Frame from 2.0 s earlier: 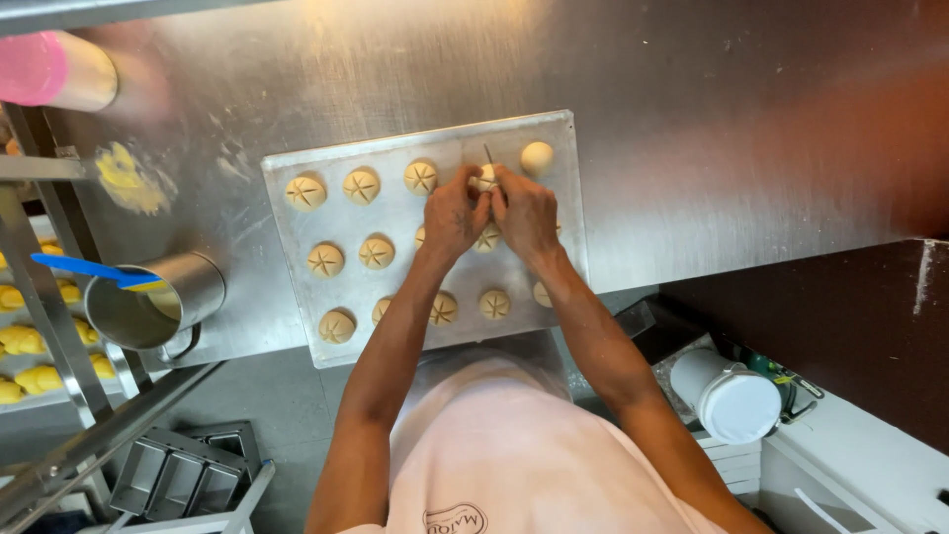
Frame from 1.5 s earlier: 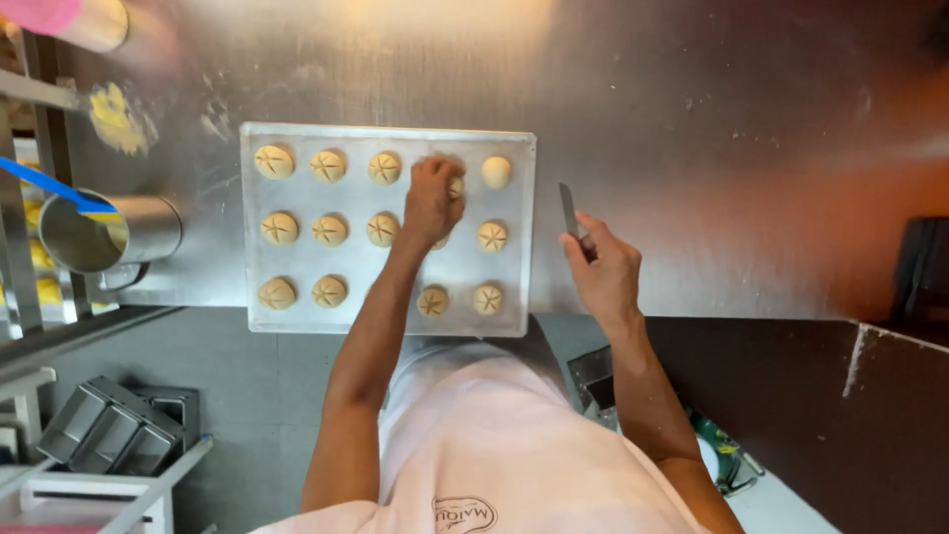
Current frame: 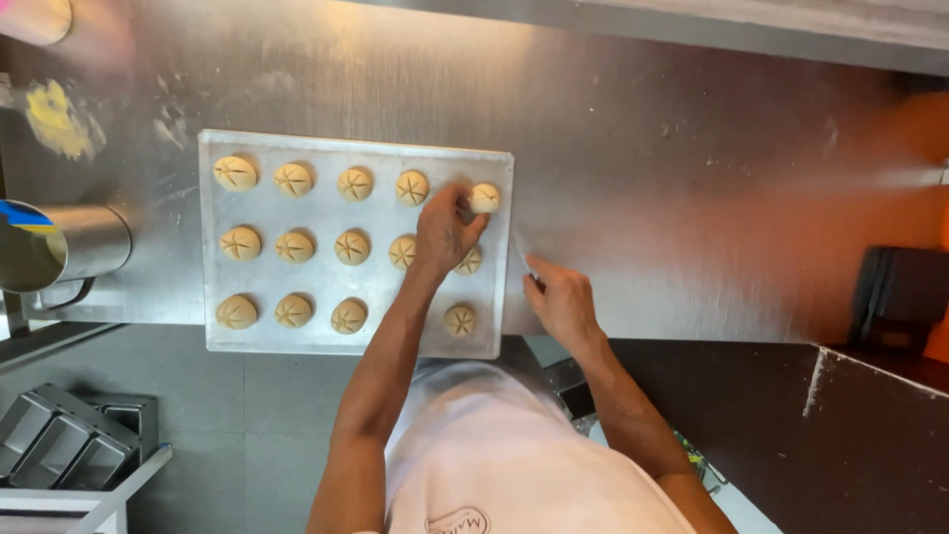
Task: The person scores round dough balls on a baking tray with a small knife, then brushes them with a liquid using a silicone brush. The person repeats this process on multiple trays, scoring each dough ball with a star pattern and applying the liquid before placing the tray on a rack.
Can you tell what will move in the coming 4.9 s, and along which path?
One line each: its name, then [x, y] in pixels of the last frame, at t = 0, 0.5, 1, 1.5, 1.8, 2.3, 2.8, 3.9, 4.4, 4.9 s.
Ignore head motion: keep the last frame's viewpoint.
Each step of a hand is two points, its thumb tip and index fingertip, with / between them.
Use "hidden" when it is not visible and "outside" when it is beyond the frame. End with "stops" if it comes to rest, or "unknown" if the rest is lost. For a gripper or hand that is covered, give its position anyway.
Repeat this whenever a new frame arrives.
small metal blade: [523, 255] [483, 186] [621, 294] [499, 293] [302, 337] [310, 362] [464, 354] hidden hidden hidden
blue and yellow pastry brush: [18, 214] [18, 214] [18, 214] [18, 214] [18, 214] [18, 214] [18, 214] [18, 214] outside [22, 197]
left hand: [484, 222]/[469, 198] [481, 225]/[474, 202] [492, 224]/[498, 197] [450, 287]/[447, 251] [295, 323]/[299, 315] [304, 335]/[303, 330] [461, 360]/[455, 335] [192, 403]/[180, 402] [72, 308]/[52, 291] [8, 304]/[40, 302]
right hand: [526, 281]/[525, 263] [490, 221]/[490, 205] [611, 321]/[625, 303] [492, 319]/[493, 324] [309, 346]/[320, 355] [316, 381]/[326, 390] [464, 370]/[468, 376] [307, 278]/[315, 260] [3, 241]/[7, 224] [13, 207]/[48, 207]

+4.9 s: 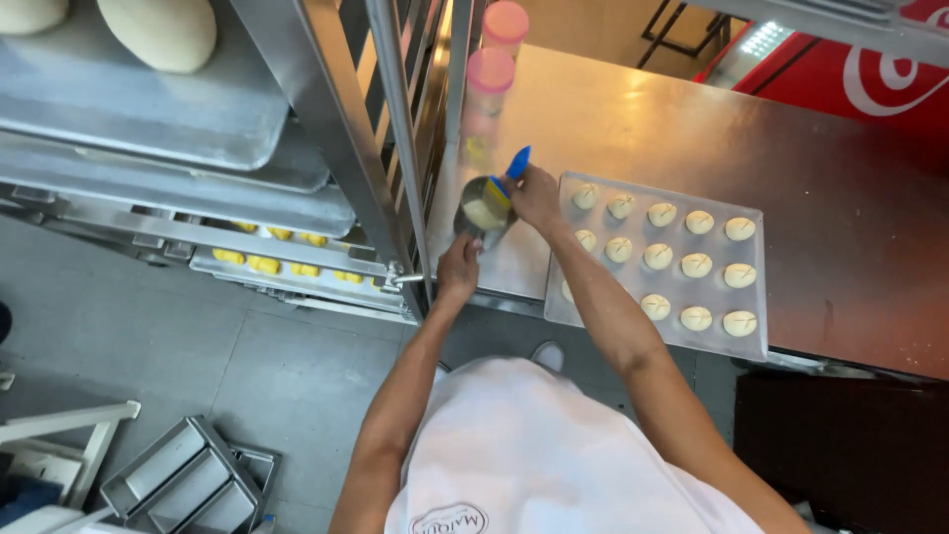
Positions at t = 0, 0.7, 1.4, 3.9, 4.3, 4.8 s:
blue and yellow pastry brush: [510, 177] [559, 193] [628, 181] [601, 274] [820, 307] [537, 261]
left hand: [472, 243]/[477, 249] [461, 255]/[465, 256] [476, 432]/[472, 429] [380, 432]/[390, 447] [381, 478]/[382, 480] [395, 350]/[401, 356]
right hand: [504, 181]/[511, 188] [552, 188]/[553, 194] [630, 174]/[631, 184] [615, 294]/[613, 276] [806, 304]/[800, 301] [546, 265]/[548, 267]

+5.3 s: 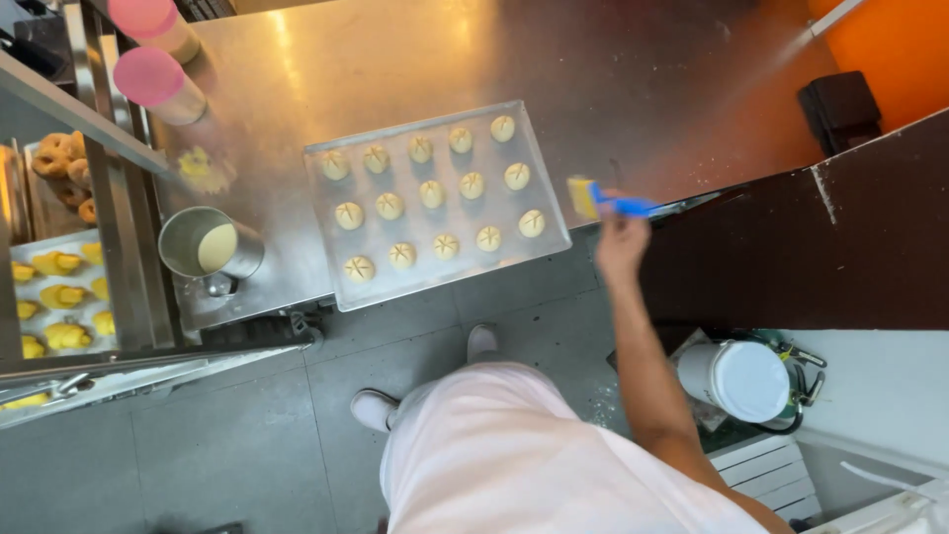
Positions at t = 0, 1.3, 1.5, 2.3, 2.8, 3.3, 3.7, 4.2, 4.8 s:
blue and yellow pastry brush: [612, 203] [312, 198] [336, 182] [487, 135] [217, 211] [190, 229] stops
metal baking tray of scored dough balls: [433, 200] [433, 200] [433, 200] [433, 200] [433, 200] [433, 200] [437, 211] [417, 446] outside
left hand: [363, 482]/[381, 485] [215, 404]/[234, 405] [234, 422]/[261, 423] [295, 378]/[314, 384] [293, 407]/[303, 409] [461, 268]/[463, 266] [465, 260]/[457, 253] outside/[380, 517] outside
right hand: [603, 208]/[607, 198] [312, 201]/[286, 193] [334, 183]/[311, 169] [490, 151]/[472, 124] [201, 215]/[198, 204] [556, 220]/[548, 218] [706, 275]/[699, 273] [533, 300]/[531, 300] [348, 396]/[349, 393]

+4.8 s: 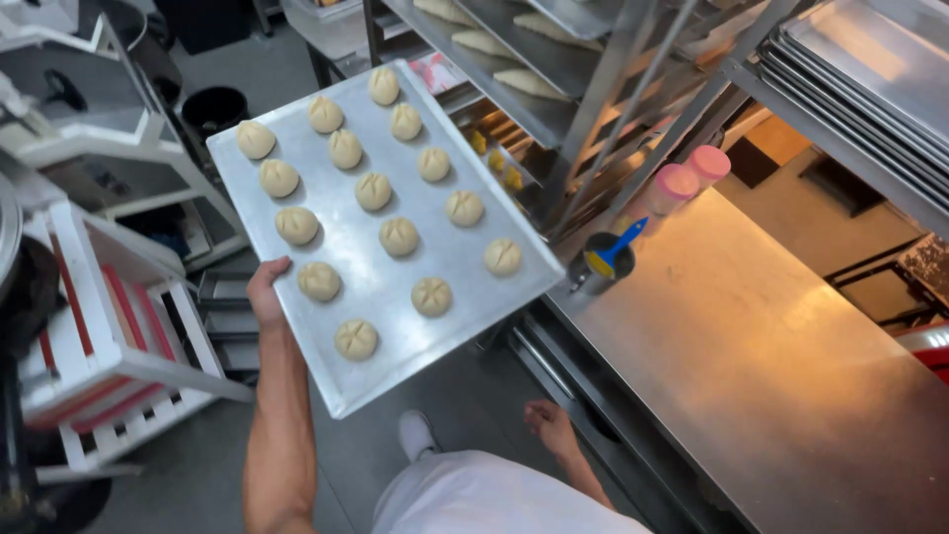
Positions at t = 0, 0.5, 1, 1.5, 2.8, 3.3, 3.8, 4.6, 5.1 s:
metal baking tray of scored dough balls: [378, 223] [381, 130] [427, 118] [432, 156] hidden hidden hidden hidden hidden
metal baking tray of smooth dough balls: hidden hidden hidden hidden hidden [514, 472] [705, 418] [747, 418] [747, 418]
round dough ball: hidden hidden hidden hidden hidden [421, 503] [421, 503] [674, 387] [680, 387]
round dough ball: hidden hidden hidden hidden [357, 302] [357, 302] [357, 302] [816, 531] [806, 528]
left hand: [286, 264]/[294, 235] [302, 152]/[306, 131] [397, 121]/[390, 105] [411, 137]/[410, 137] unknown
right hand: [529, 411]/[526, 411] [543, 367]/[540, 367] [665, 197]/[661, 187] [630, 165]/[634, 151] outside outside outside outside/[798, 509] [789, 528]/[798, 514]

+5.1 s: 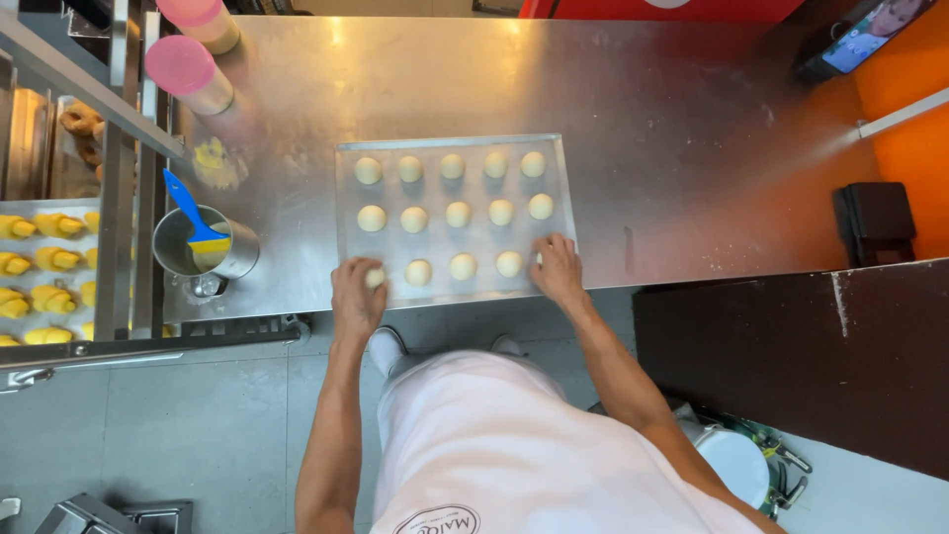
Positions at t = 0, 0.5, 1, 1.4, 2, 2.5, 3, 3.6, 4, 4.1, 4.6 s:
left hand: [382, 289]/[379, 268] [429, 287]/[430, 264] [404, 248]/[400, 207] [367, 230]/[366, 205] [424, 227]/[423, 215] [468, 232]/[467, 202] [448, 198]/[445, 165] [373, 168]/[371, 148] [410, 178]/[404, 141] [422, 181]/[419, 155] [427, 178]/[431, 151]
right hand: [539, 267]/[537, 251] [497, 285]/[493, 268] [451, 290]/[445, 265] [443, 278]/[443, 254] [497, 226]/[490, 204] [533, 224]/[530, 205] [536, 221]/[533, 204] [522, 178]/[520, 164] [517, 173]/[518, 151] [503, 166]/[500, 138] [488, 172]/[485, 158]

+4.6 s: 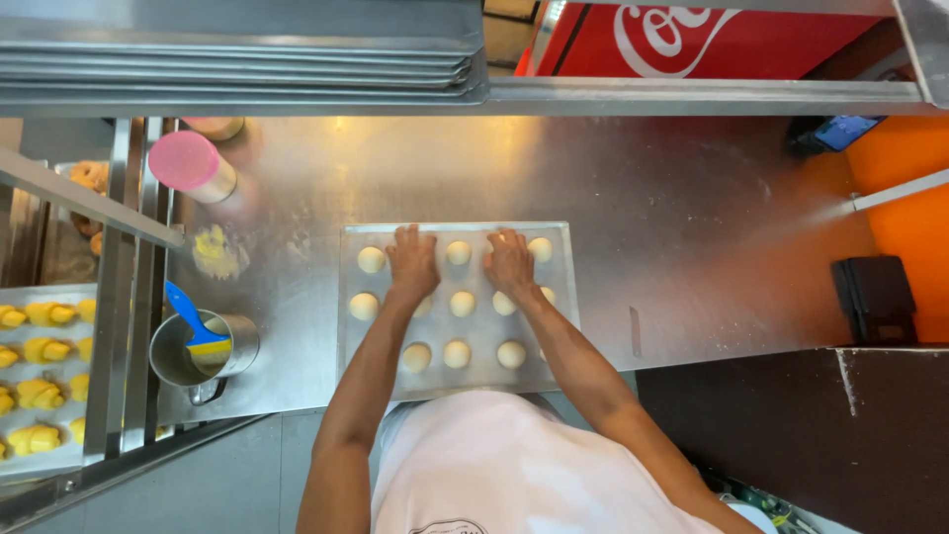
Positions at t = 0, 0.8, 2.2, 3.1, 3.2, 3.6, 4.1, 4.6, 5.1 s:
small metal blade: [635, 331] [635, 331] [398, 390] [380, 347] [382, 344] [393, 361] [415, 399] [437, 426] [475, 390]
round dough ball: [378, 361] [378, 361] [378, 361] [371, 365] [374, 364] [384, 374] [396, 378] [394, 375] [378, 360]
left hand: [432, 262]/[437, 236] [494, 295]/[494, 265] [366, 392]/[368, 386] [368, 386]/[357, 369] [369, 385]/[358, 369] [378, 395]/[368, 367] [386, 395]/[377, 372] [380, 391]/[379, 372] [384, 380]/[380, 353]
right hand: [494, 254]/[490, 241] [649, 361]/[649, 370] [378, 424]/[379, 403] [371, 377]/[370, 361] [374, 376]/[373, 361] [385, 390]/[386, 371] [400, 421]/[405, 400] [432, 445]/[428, 428] [472, 421]/[476, 401]

